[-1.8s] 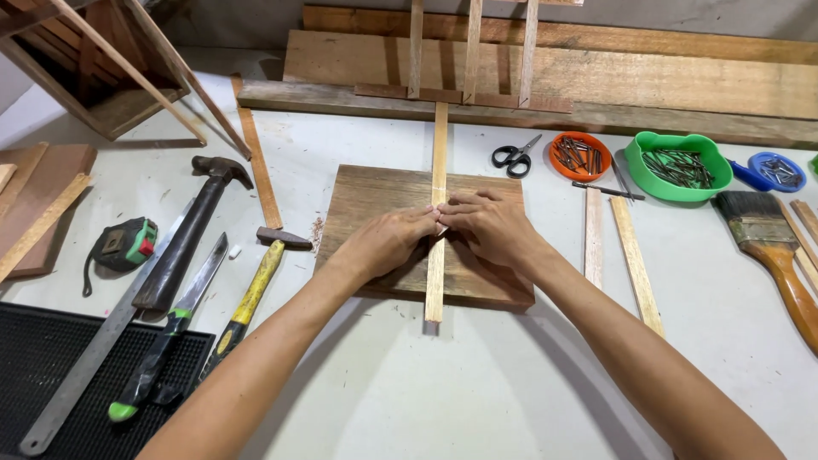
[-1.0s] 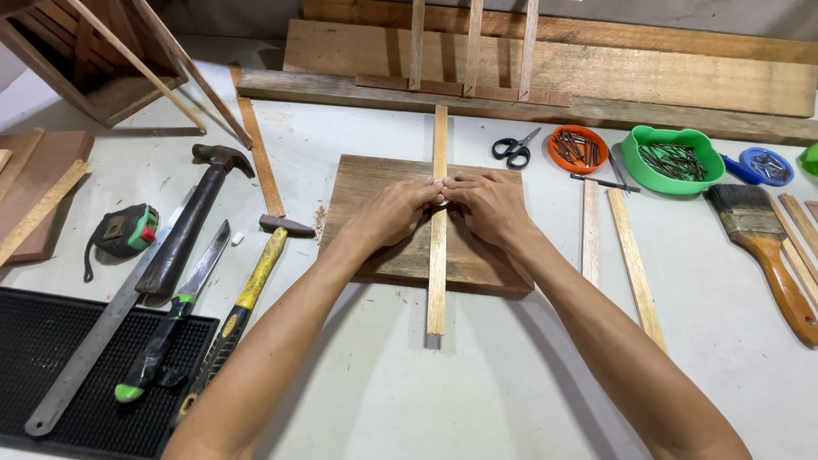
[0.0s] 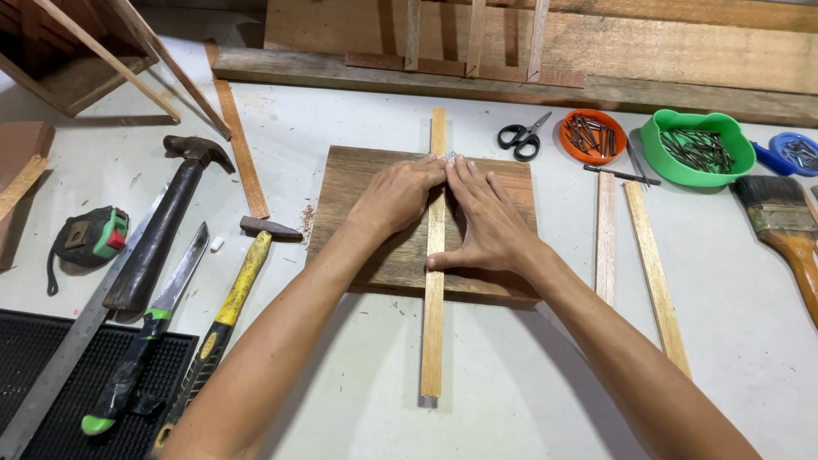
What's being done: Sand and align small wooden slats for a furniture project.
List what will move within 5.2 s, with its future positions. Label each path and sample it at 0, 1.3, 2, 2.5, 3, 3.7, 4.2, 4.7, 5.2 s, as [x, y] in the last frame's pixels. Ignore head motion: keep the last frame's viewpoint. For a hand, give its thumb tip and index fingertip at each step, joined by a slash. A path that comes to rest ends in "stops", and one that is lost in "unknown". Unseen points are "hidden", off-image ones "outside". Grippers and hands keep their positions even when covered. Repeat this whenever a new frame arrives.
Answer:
folded piece of sandpaper: [447, 161] [436, 152] [443, 259] [440, 174] [443, 196] [442, 206] [440, 156] [444, 246] [437, 205]
left hand: [436, 181]/[449, 169] [431, 165]/[432, 150] [432, 275]/[441, 248] [434, 180]/[440, 164] [436, 206]/[439, 186] [433, 217]/[437, 196] [431, 163]/[438, 148] [437, 267]/[439, 233] [425, 217]/[433, 194]
right hand: [431, 273]/[456, 164] [428, 287]/[457, 176] [444, 284]/[457, 186] [435, 285]/[462, 175] [436, 282]/[459, 177] [436, 291]/[460, 182] [432, 286]/[457, 179] [439, 287]/[463, 187] [430, 284]/[456, 182]

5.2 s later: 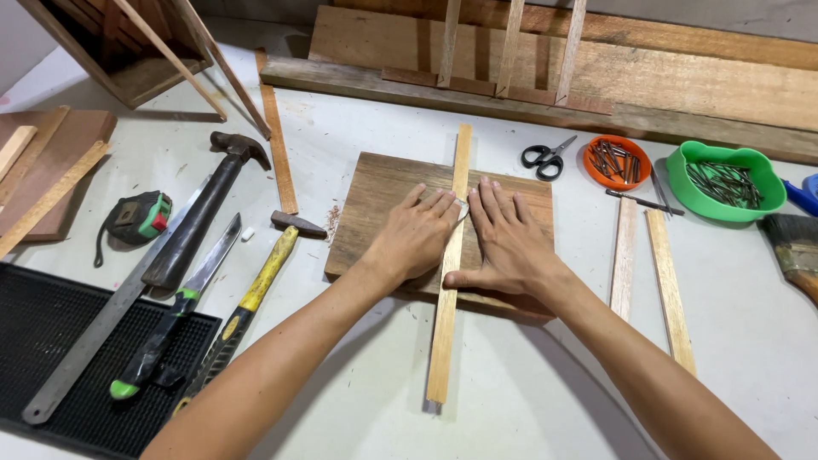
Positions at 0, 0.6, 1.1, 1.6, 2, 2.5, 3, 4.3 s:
long pale wooden slat: [451, 256] [449, 258] [452, 254] [452, 253] [451, 257] [451, 256] [459, 265] [452, 294]
folded piece of sandpaper: [459, 211] [464, 175] [452, 265] [464, 188] [467, 174] [451, 263] [371, 256] [381, 251]
left hand: [446, 221]/[455, 201] [452, 183]/[461, 166] [437, 276]/[444, 251] [455, 197]/[458, 179] [457, 181]/[462, 165] [437, 270]/[447, 250] [388, 282]/[392, 246] [464, 316]/[450, 268]
right hand: [446, 287]/[479, 190] [444, 295]/[481, 194] [448, 289]/[480, 193] [446, 290]/[482, 191] [444, 297]/[482, 192] [447, 292]/[468, 204] [407, 308]/[415, 245] [464, 322]/[474, 237]

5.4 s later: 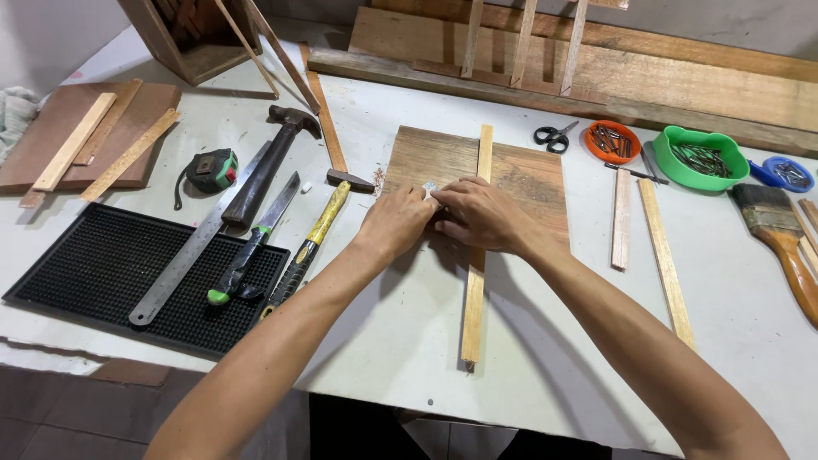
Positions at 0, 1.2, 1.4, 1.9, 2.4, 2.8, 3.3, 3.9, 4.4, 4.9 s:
long pale wooden slat: [478, 235] [477, 238] [480, 240] [481, 205] [477, 227] [481, 237] [484, 201] [478, 230] [484, 209] [488, 203]
folded piece of sandpaper: [426, 194] [454, 188] [472, 187] [487, 137] [485, 179] [481, 195] [490, 126] [476, 200] [489, 160] [491, 150]
left hand: [422, 218]/[425, 211] [469, 186]/[452, 183] [487, 196]/[464, 193] [497, 138]/[482, 136] [494, 179]/[475, 180] [489, 196]/[475, 193] [497, 127]/[483, 128] [483, 198]/[466, 200] [496, 153]/[483, 153] [493, 146]/[478, 149]
right hand: [440, 225]/[434, 195] [483, 230]/[495, 176] [480, 231]/[494, 163] [472, 228]/[504, 148] [474, 234]/[505, 153] [477, 235]/[497, 158] [472, 229]/[508, 149] [470, 231]/[499, 157] [471, 237]/[505, 158] [472, 231]/[507, 154]

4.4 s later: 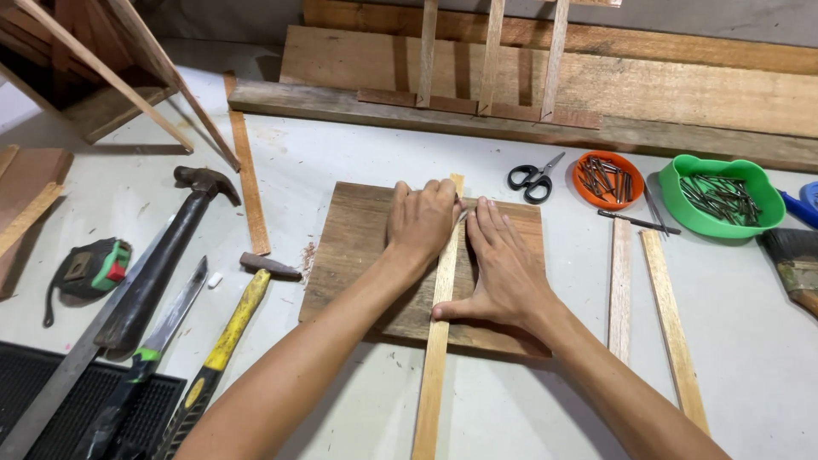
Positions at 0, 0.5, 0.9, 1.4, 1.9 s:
long pale wooden slat: [440, 317] [445, 308] [441, 366] outside outside
folded piece of sandpaper: [458, 212] [462, 194] [441, 287] [495, 304] [577, 305]
left hand: [466, 202]/[450, 202] [464, 189]/[447, 192] [450, 285]/[431, 286] [494, 280]/[492, 272] [579, 289]/[566, 265]
right hand: [434, 320]/[477, 210] [437, 310]/[480, 202] [438, 318]/[452, 231] [505, 350]/[516, 271] [584, 333]/[598, 273]

